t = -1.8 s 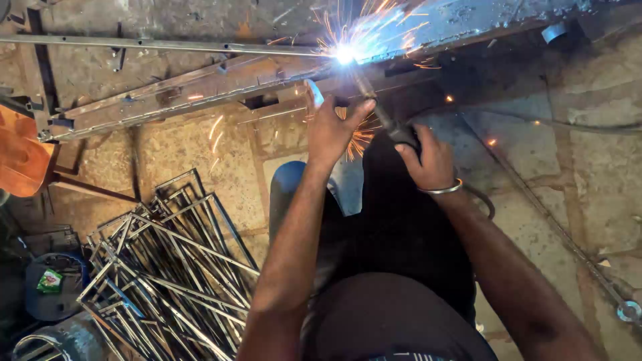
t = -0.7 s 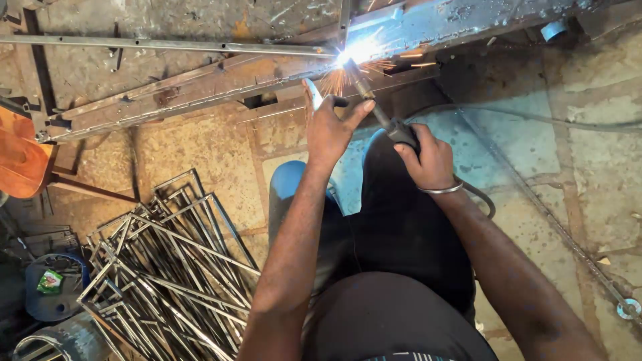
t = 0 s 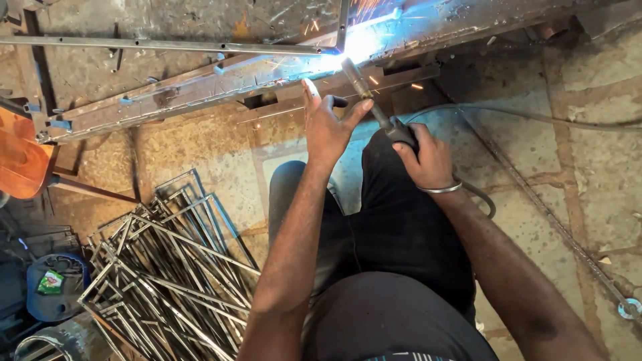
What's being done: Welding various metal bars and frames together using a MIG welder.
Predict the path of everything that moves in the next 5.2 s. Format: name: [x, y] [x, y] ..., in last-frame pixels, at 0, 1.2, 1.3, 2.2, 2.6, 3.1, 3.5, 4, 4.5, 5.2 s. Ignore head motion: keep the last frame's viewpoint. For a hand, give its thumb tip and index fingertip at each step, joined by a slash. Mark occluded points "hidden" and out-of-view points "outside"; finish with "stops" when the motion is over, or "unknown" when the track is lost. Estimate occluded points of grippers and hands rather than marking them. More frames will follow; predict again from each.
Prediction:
MIG welding torch: [391, 125] [444, 105] [453, 90] [401, 54] [400, 50] [404, 50] [403, 51] [409, 52] [402, 51] [401, 53]
left hand: [371, 107]/[343, 108] [364, 108]/[351, 97] [400, 121]/[386, 95] [422, 129]/[394, 63] [420, 127]/[391, 60] [425, 127]/[396, 61] [422, 127]/[393, 61] [424, 129]/[399, 63] [417, 124]/[392, 61] [416, 126]/[391, 60]
right hand: [394, 144]/[409, 124] [456, 126]/[456, 133] [460, 107]/[460, 123] [419, 65]/[456, 94] [415, 65]/[445, 92] [421, 64]/[458, 95] [420, 66]/[455, 95] [432, 66]/[464, 95] [423, 65]/[453, 94] [424, 66]/[452, 98]

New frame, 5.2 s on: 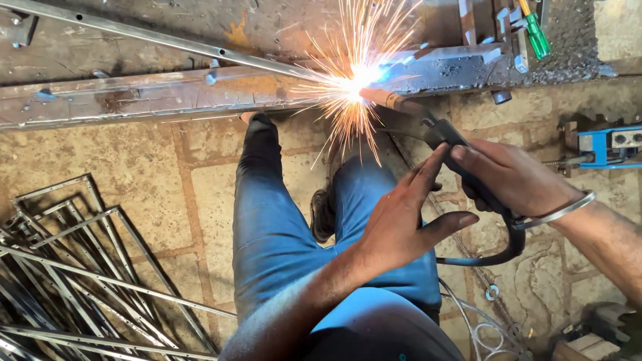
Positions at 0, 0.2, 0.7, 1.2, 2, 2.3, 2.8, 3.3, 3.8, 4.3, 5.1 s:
MIG welding torch: [438, 131] [440, 132] [445, 134] [442, 176] [424, 219] [422, 217] [431, 202] [439, 158] [504, 96] [504, 82] [502, 80]
rectangular steel tube frame: [209, 49] [209, 49] [209, 49] [209, 49] outside outside outside outside outside outside outside
left hand: [475, 225]/[438, 142] [474, 224]/[440, 141] [471, 226]/[439, 148] [257, 84]/[242, 65] outside outside outside outside outside outside outside
right hand: [455, 149]/[464, 180] [455, 149]/[463, 178] [459, 154]/[463, 181] [455, 189]/[449, 206] [430, 233]/[425, 244] [428, 228]/[422, 240] [434, 216]/[424, 223] [438, 180]/[428, 187] [497, 127]/[475, 119] [504, 107]/[473, 104] [502, 107]/[469, 106]

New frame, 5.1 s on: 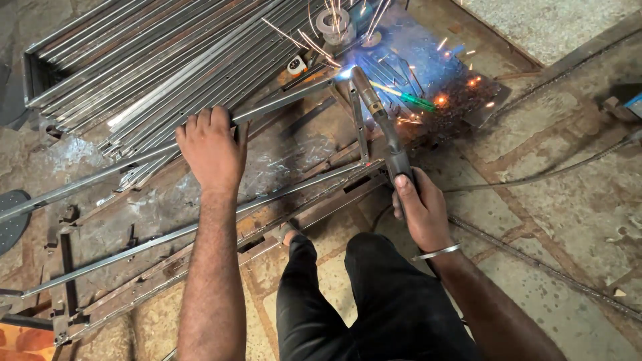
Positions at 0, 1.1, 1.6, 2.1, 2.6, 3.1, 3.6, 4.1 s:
MIG welding torch: [395, 156] [397, 158] [393, 159] [392, 160] [392, 161] [390, 163] [390, 163] [433, 177]
right hand: [401, 176]/[393, 182] [401, 179]/[393, 182] [398, 181]/[391, 186] [398, 181]/[390, 185] [399, 183]/[390, 184] [395, 184]/[387, 186] [395, 184]/[388, 188] [440, 200]/[429, 203]

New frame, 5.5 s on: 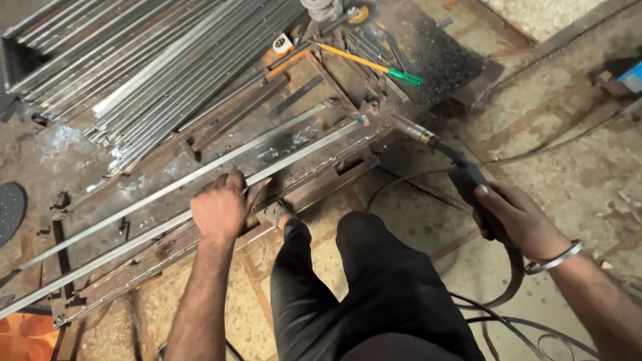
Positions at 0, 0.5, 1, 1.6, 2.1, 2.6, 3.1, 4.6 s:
MIG welding torch: [463, 172] [454, 185] [446, 183] [446, 185] [447, 189] [445, 189] [445, 189] [458, 184]
rectangular steel tube frame: [181, 199] [192, 197] [191, 195] [189, 196] [188, 194] [189, 195] [189, 194] [190, 190]
left hand: [264, 186]/[233, 187] [262, 196]/[229, 202] [263, 196]/[232, 201] [265, 192]/[235, 202] [263, 198]/[230, 204] [266, 194]/[234, 200] [265, 194]/[231, 200] [259, 186]/[226, 194]
right hand: [484, 187]/[474, 201] [471, 201]/[467, 219] [464, 200]/[461, 220] [463, 201]/[443, 204] [465, 206]/[456, 220] [463, 206]/[451, 218] [465, 207]/[456, 220] [471, 203]/[459, 212]

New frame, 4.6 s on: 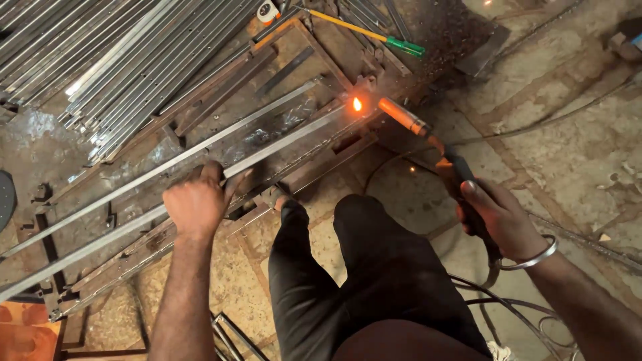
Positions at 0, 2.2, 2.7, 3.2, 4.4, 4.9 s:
MIG welding torch: [451, 165] [446, 178] [442, 180] [403, 160] [285, 108] [292, 105]
rectangular steel tube frame: [173, 183] hidden hidden [162, 179] [227, 101] [223, 102]
right hand: [466, 184]/[453, 193] [459, 192]/[457, 203] [457, 194]/[459, 206] [415, 168]/[419, 179] [291, 120]/[317, 117] [316, 116]/[307, 97]

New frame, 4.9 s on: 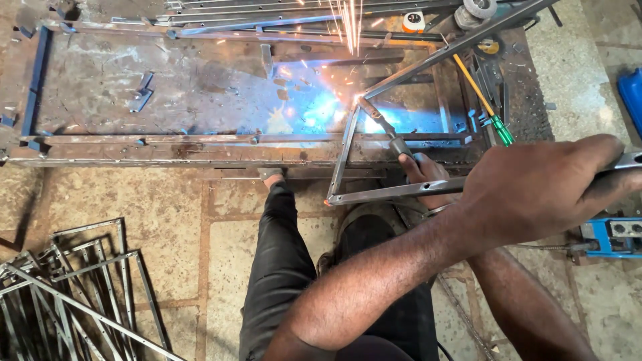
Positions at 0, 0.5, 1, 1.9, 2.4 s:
MIG welding torch: [398, 145] [399, 146] [399, 148] [401, 148] [428, 152]
left hand: outside/[599, 175] outside/[603, 173] outside/[603, 173] outside/[603, 175] [637, 192]/[586, 181]
right hand: [414, 172]/[417, 152] [415, 180]/[407, 157] [413, 185]/[405, 158] [416, 185]/[409, 156] [426, 176]/[427, 175]

